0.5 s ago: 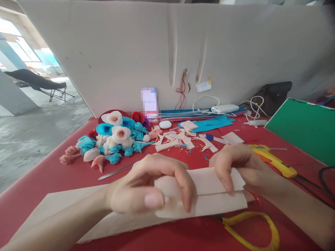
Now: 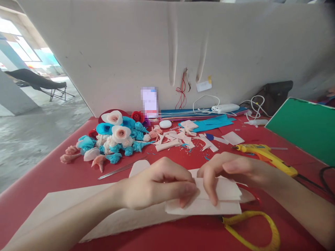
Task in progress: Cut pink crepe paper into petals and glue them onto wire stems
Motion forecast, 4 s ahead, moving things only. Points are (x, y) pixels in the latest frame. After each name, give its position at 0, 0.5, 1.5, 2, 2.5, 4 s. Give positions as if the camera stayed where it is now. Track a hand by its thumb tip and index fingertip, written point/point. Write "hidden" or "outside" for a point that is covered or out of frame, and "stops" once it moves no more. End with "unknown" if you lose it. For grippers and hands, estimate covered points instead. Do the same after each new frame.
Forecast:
folded pink crepe paper: (204, 197) (210, 214) (205, 178) (212, 161) (185, 155) (142, 128)
scissors with red and yellow handles: (225, 220) (225, 220) (225, 220) (225, 220) (225, 220) (224, 179)
left hand: (196, 188)/(177, 212) (195, 198)/(176, 218) (197, 177)/(202, 201) (183, 186)/(184, 216) (183, 152)/(188, 172) (150, 123)/(148, 135)
right hand: (216, 171)/(217, 211) (214, 196)/(239, 242) (189, 169)/(194, 174) (216, 144)/(218, 150) (195, 151)/(196, 155) (220, 193)/(211, 175)

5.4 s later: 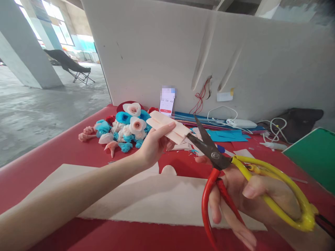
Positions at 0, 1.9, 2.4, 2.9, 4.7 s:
folded pink crepe paper: (169, 127) (179, 130) (185, 139) (188, 139) (190, 153)
scissors with red and yellow handles: (224, 162) hidden hidden (225, 186) (221, 189)
left hand: (176, 124)/(176, 137) (187, 134)/(187, 144) (191, 145)/(195, 150) (192, 145)/(194, 150) (192, 140)/(196, 148)

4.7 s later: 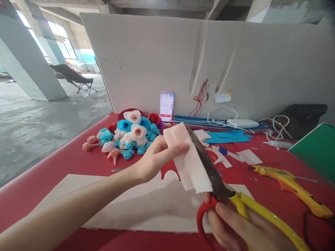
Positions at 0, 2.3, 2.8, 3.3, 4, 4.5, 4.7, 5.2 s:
folded pink crepe paper: (188, 159) (192, 166) (192, 160) (198, 183) (209, 214) (208, 194) (203, 180) (206, 167)
scissors with red and yellow handles: (222, 193) (222, 179) (209, 220) (215, 220) stops
pink crepe paper offcut strip: hidden hidden hidden hidden (214, 146) (197, 143) stops
left hand: (190, 145)/(194, 154) (195, 154)/(191, 169) (193, 148)/(187, 166) (211, 181)/(202, 196) (214, 201)/(207, 216) (210, 182)/(201, 202) (205, 172)/(195, 188) (197, 159)/(183, 175)
right hand: (212, 200)/(201, 208) (215, 183)/(227, 209) (216, 213)/(219, 216) (200, 191)/(201, 196) (211, 154)/(212, 159) (196, 144)/(196, 146) (207, 163)/(206, 175) (218, 172)/(215, 177)

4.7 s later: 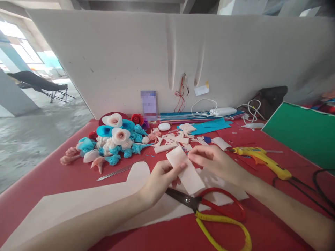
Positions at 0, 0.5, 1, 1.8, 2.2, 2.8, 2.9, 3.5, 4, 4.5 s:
folded pink crepe paper: (186, 171) (186, 159) (191, 160) (195, 177) (197, 177) (195, 177) (194, 174) (197, 186) (193, 172) (193, 169)
left hand: (187, 163)/(180, 180) (177, 153)/(166, 170) (186, 163)/(187, 178) (179, 170)/(184, 182) (177, 173)/(185, 188) (189, 171)/(184, 181) (190, 169)/(185, 179) (194, 172)/(183, 187) (190, 167)/(178, 186) (186, 162)/(174, 168)
right hand: (187, 154)/(189, 165) (197, 161)/(195, 166) (190, 160)/(188, 164) (203, 165)/(197, 170) (205, 167)/(198, 176) (207, 164)/(197, 175) (208, 164)/(196, 173) (197, 174)/(190, 174) (198, 169)/(186, 144) (198, 172)/(183, 158)

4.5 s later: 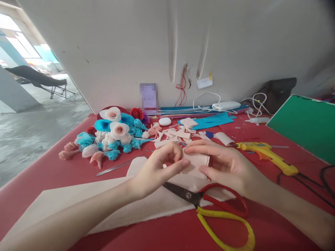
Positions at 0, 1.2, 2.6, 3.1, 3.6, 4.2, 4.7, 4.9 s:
folded pink crepe paper: (195, 165) (185, 157) (155, 123) (170, 140) (171, 141) stops
scissors with red and yellow handles: (197, 200) (197, 200) (199, 170) (198, 170) (197, 171) (197, 169) (196, 173) (197, 173)
left hand: (188, 158)/(175, 164) (187, 160)/(176, 176) (156, 128)/(154, 142) (174, 142)/(174, 161) (177, 143)/(178, 163) (175, 142)/(175, 162) (174, 141)/(171, 161) (176, 143)/(169, 164)
right hand: (200, 168)/(185, 153) (196, 160)/(187, 146) (190, 165)/(184, 170) unknown

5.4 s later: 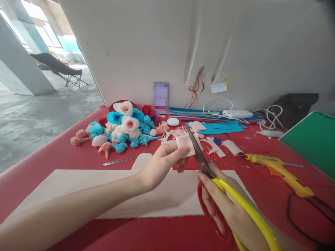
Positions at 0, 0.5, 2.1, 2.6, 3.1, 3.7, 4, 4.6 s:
folded pink crepe paper: (185, 146) (186, 150) (205, 170) (206, 170) (208, 168) (205, 168) (202, 169) (200, 172)
scissors with red and yellow handles: (208, 172) (213, 154) (216, 146) (218, 144) (222, 142) (225, 144) (229, 141) (227, 144)
right hand: (197, 172)/(199, 190) (200, 156)/(213, 182) (207, 168)/(217, 165) (207, 166)/(216, 165) (208, 162)/(218, 164) (207, 167)/(213, 166) (210, 165)/(215, 163) (208, 163)/(210, 152)

